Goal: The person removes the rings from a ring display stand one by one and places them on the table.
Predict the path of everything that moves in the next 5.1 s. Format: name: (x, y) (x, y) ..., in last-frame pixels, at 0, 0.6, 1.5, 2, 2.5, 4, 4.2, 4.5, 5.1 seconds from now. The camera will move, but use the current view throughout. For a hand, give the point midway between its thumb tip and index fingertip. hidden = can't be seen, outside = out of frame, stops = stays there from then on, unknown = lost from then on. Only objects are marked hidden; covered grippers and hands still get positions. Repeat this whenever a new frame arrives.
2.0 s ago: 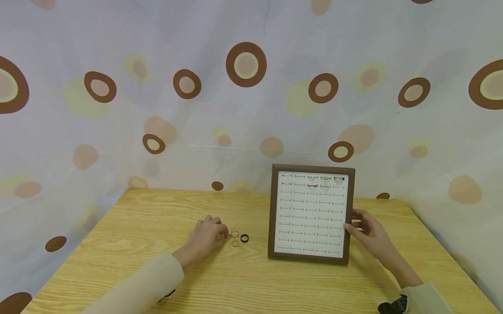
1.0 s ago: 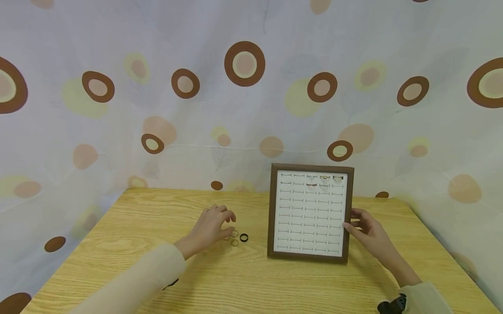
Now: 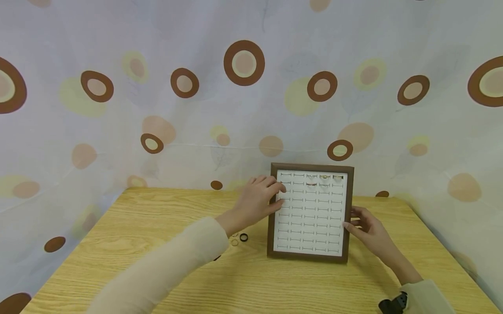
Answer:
reddish band ring: (311, 184) (311, 184) (311, 184) (313, 184) (312, 184) (302, 187) (293, 191) (267, 196) (231, 221)
left hand: (289, 195) (308, 186) (313, 184) (313, 183) (313, 183) (303, 187) (294, 190) (271, 197) (237, 220)

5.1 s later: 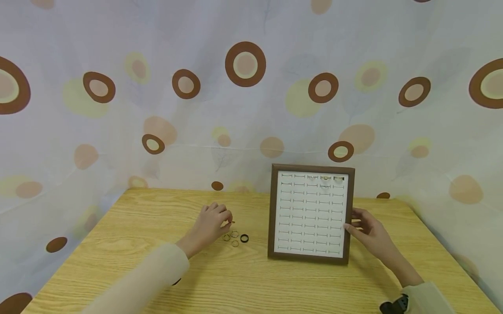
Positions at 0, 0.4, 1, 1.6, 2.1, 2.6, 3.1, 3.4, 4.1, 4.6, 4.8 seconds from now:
reddish band ring: (232, 222) (225, 228) stops
left hand: (237, 221) (231, 227) (231, 229) (230, 229) (233, 226) (247, 213) (267, 200) (286, 194) (309, 181) (314, 176) (315, 177)

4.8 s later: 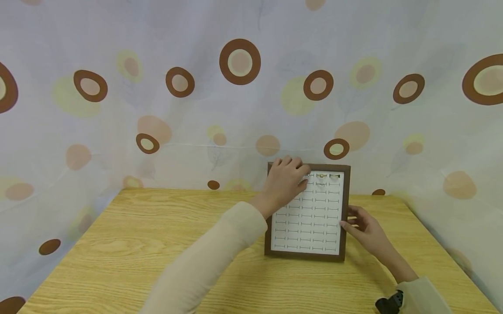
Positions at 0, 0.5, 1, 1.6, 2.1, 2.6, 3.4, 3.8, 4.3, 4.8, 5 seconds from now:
silver ring with white ornament: (310, 175) (309, 175) (309, 175) (307, 176) (306, 175) (292, 180) (234, 207) (216, 226) (213, 235) stops
left hand: (311, 175) (311, 174) (310, 174) (310, 174) (310, 174) (298, 178) (243, 206) (224, 225) (221, 233) stops

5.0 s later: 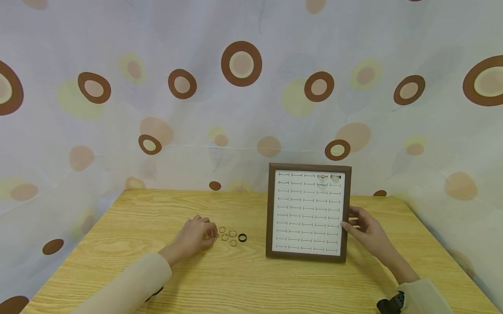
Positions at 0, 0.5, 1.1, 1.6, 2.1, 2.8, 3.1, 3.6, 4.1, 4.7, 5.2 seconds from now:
left hand: (223, 236) (226, 231) (245, 219) (273, 208) (298, 197) (320, 187) (322, 185) stops

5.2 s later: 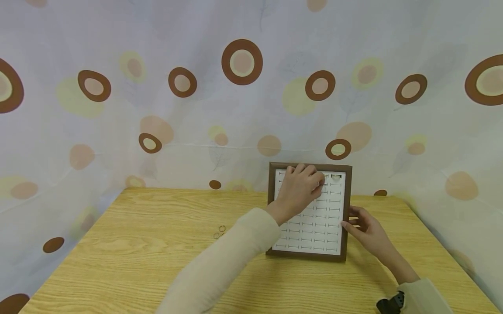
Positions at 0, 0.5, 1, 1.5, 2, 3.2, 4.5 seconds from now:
slim silver ring: (323, 184) (316, 187) (289, 196) (253, 206) (222, 217) (212, 227) (211, 227)
left hand: (324, 183) (318, 187) (292, 196) (259, 206) (229, 215) (219, 227) (248, 205)

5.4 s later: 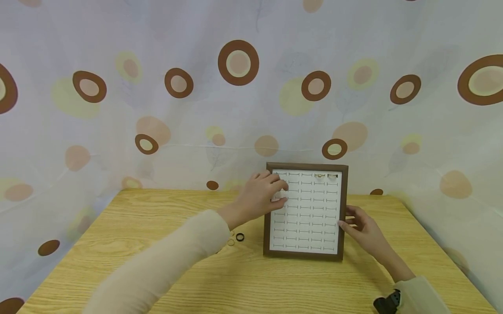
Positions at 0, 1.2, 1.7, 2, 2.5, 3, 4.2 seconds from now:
left hand: (291, 193) (322, 178) stops

